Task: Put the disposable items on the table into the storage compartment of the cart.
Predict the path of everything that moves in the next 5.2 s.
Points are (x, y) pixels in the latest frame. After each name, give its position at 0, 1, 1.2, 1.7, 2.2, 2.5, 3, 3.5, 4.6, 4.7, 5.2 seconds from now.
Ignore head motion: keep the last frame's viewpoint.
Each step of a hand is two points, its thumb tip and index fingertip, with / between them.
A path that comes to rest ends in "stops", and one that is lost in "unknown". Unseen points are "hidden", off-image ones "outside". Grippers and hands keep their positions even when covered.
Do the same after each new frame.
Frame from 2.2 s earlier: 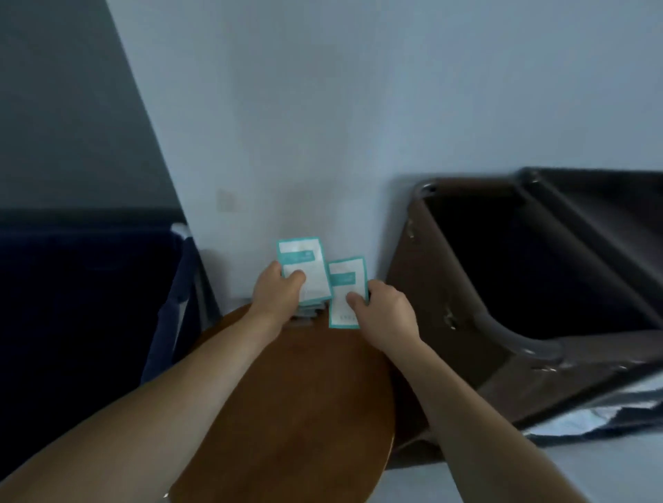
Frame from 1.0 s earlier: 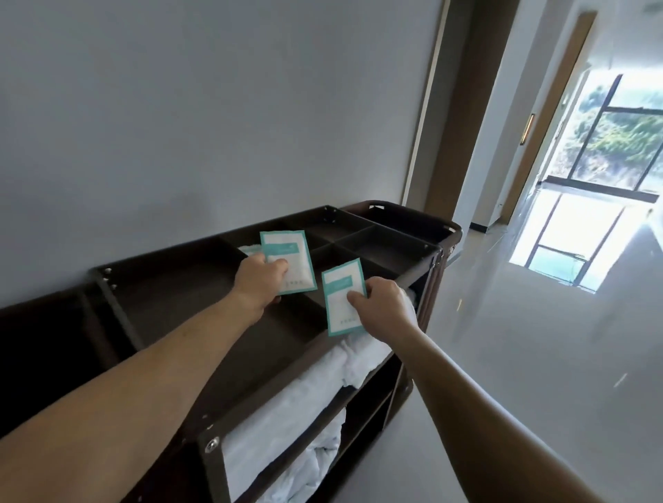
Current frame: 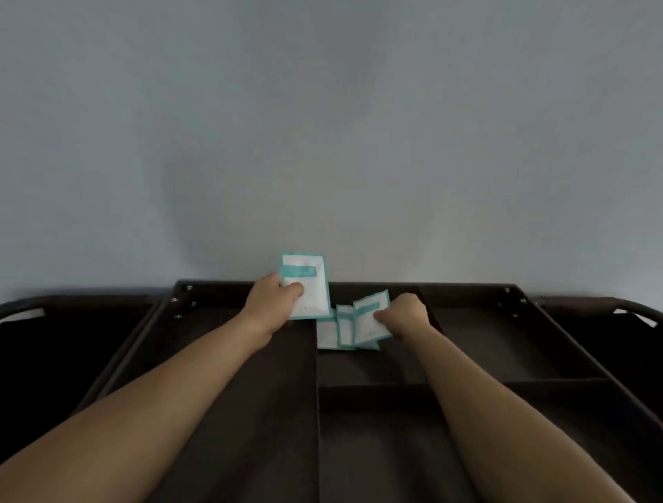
small white and teal sachet: (306, 285) (353, 291) (385, 306) (387, 326) (387, 335) (386, 341) hidden hidden hidden hidden hidden
small white and teal sachet: (372, 317) (370, 331) (370, 331) (370, 331) (370, 331) (370, 331) hidden hidden hidden hidden hidden
left hand: (298, 288)/(305, 285) (338, 294)/(346, 298) (328, 290)/(328, 299) (300, 294)/(301, 299) (260, 308)/(249, 308) (125, 351)/(107, 336) outside outside outside outside outside
right hand: (378, 315)/(385, 320) (355, 295)/(358, 298) (392, 310)/(394, 314) (396, 326)/(404, 315) (333, 302)/(343, 294) (216, 334)/(241, 321) outside outside outside outside outside

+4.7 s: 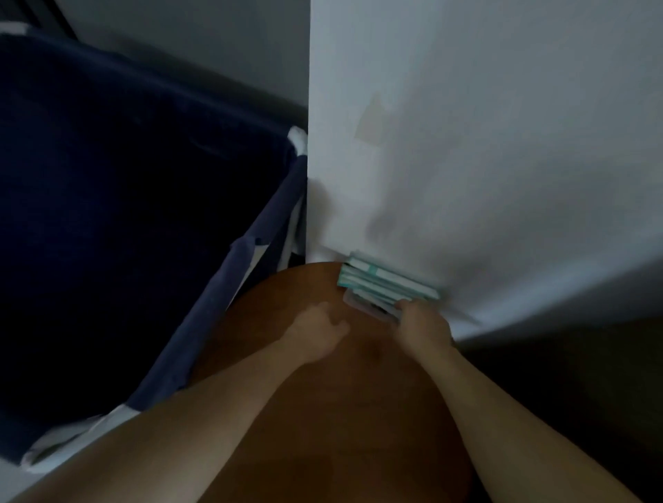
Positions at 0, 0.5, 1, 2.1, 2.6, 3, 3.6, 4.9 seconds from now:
translucent toiletry packet with dark label: hidden (363, 304) (343, 342) (319, 376) (293, 348) (296, 318) (371, 429) hidden
translucent toiletry packet with dark label: hidden hidden (371, 305) (355, 347) (349, 339) (360, 323) outside hidden
left hand: (345, 322)/(341, 322) (360, 307)/(364, 313) (330, 325)/(337, 323) (309, 362)/(322, 349) (300, 346)/(305, 341) (306, 321)/(312, 313) (383, 473)/(416, 442) unknown
right hand: (396, 316)/(398, 307) (387, 333)/(390, 327) (374, 333)/(377, 332) (356, 361)/(362, 347) (349, 353)/(355, 347) (364, 315)/(370, 326) outside unknown

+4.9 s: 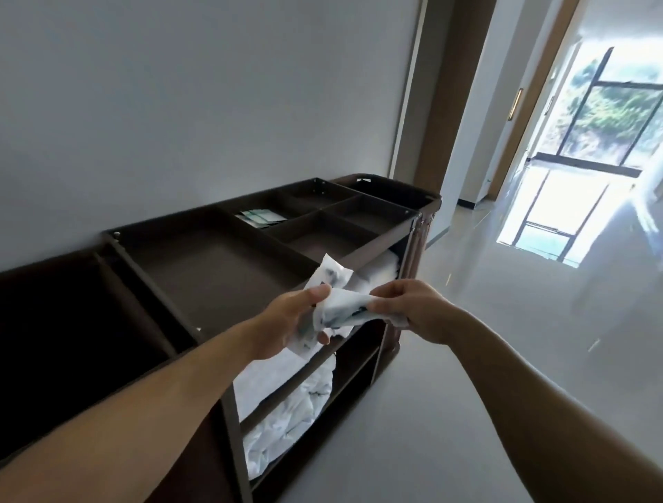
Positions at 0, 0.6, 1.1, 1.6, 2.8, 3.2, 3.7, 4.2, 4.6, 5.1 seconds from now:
translucent toiletry packet with dark label: (319, 304) (388, 227) (387, 193) (315, 172) (311, 172) (318, 173) (313, 200) (322, 194) (322, 194) hidden
translucent toiletry packet with dark label: (359, 309) (413, 221) (402, 178) (338, 177) (313, 194) (313, 194) (313, 194) (313, 194) (313, 194) hidden
left hand: (335, 294)/(344, 312) (403, 236)/(400, 237) (396, 194)/(393, 196) (306, 182)/(306, 181) (302, 186)/(298, 185) (307, 185)/(294, 185) (286, 195)/(273, 193) (286, 195)/(266, 194) (262, 225)/(228, 224) outside
right hand: (366, 310)/(369, 309) (409, 221)/(411, 228) (396, 180)/(396, 188) (333, 177)/(338, 182) (295, 174)/(298, 185) (304, 180)/(305, 183) (303, 206)/(306, 205) (293, 190)/(294, 189) (263, 210)/(251, 204) (140, 373)/(99, 352)

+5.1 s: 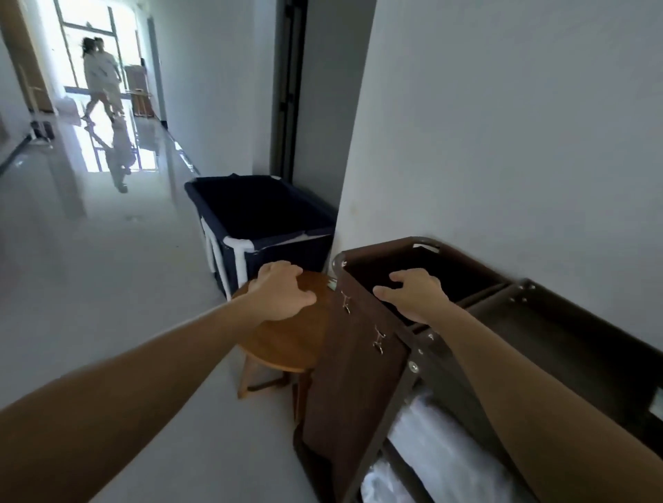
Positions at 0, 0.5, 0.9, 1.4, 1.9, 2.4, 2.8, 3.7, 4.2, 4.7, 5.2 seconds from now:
long white and teal packet: hidden hidden (354, 290) (354, 290) (354, 290) (354, 292) (341, 292) (330, 283) (326, 274) (308, 244) (306, 220)
long white and teal packet: hidden hidden hidden hidden hidden hidden (351, 289) (351, 286) (348, 270) (320, 232) (302, 204)
left hand: (312, 296)/(300, 270) (271, 236)/(264, 235) (272, 222)/(264, 221) (303, 219)/(303, 218) (329, 252)/(329, 253) (335, 279)/(334, 280) (329, 284)/(330, 284) (332, 279)/(334, 279) (327, 271)/(329, 270) (309, 239)/(312, 240) (305, 214)/(311, 215)
right hand: (374, 286)/(391, 274) (303, 220)/(316, 216) (292, 211)/(303, 211) (322, 219)/(336, 222) (342, 266)/(348, 270) (353, 295)/(358, 294) (343, 297)/(347, 295) (354, 295)/(358, 294) (348, 287)/(351, 283) (319, 247)/(327, 248) (310, 213)/(316, 225)

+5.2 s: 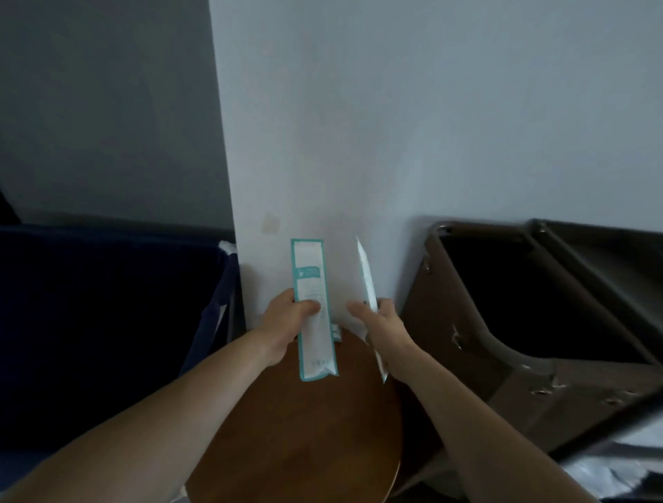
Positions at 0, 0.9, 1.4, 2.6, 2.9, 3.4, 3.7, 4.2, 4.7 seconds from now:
long white and teal packet: (314, 309) outside outside outside outside outside outside outside outside
long white and teal packet: (372, 305) outside outside outside outside outside stops
left hand: (318, 305)/(323, 296) outside outside outside outside outside outside outside outside
right hand: (348, 300)/(362, 309) outside outside outside outside outside outside outside outside

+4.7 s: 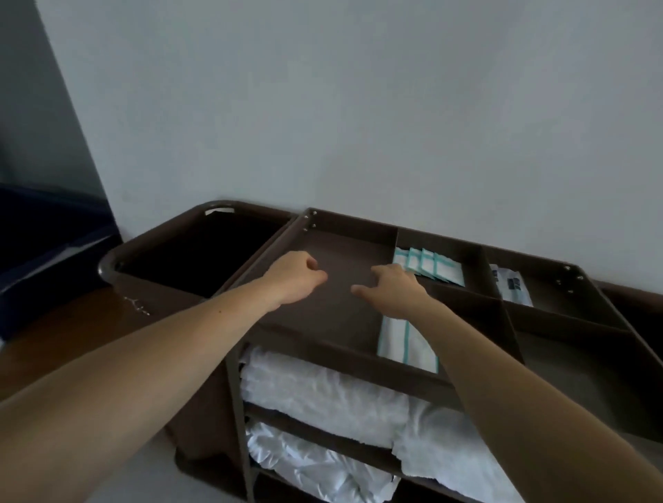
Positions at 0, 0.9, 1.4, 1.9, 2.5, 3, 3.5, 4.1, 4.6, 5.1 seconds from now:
long white and teal packet: hidden (166, 288) (166, 288) (166, 288) (164, 285) (171, 300) (149, 298) (124, 314) (108, 315) (81, 277)
long white and teal packet: hidden hidden hidden hidden hidden hidden hidden (155, 303) (141, 303) (94, 267)
left hand: (325, 271)/(317, 263) outside (10, 240)/(3, 232) (55, 240)/(59, 250) (114, 280)/(118, 281) (135, 296)/(134, 298) (133, 285)/(137, 288) (117, 296)/(119, 296) (99, 295)/(103, 297) (58, 264)/(61, 260)
right hand: (350, 286)/(373, 272) outside/(35, 225) (30, 224)/(57, 221) (79, 243)/(101, 243) (144, 280)/(159, 279) (167, 296)/(173, 290) (146, 287)/(145, 293) (159, 308)/(164, 305) (139, 305)/(147, 302) (91, 272)/(89, 271)

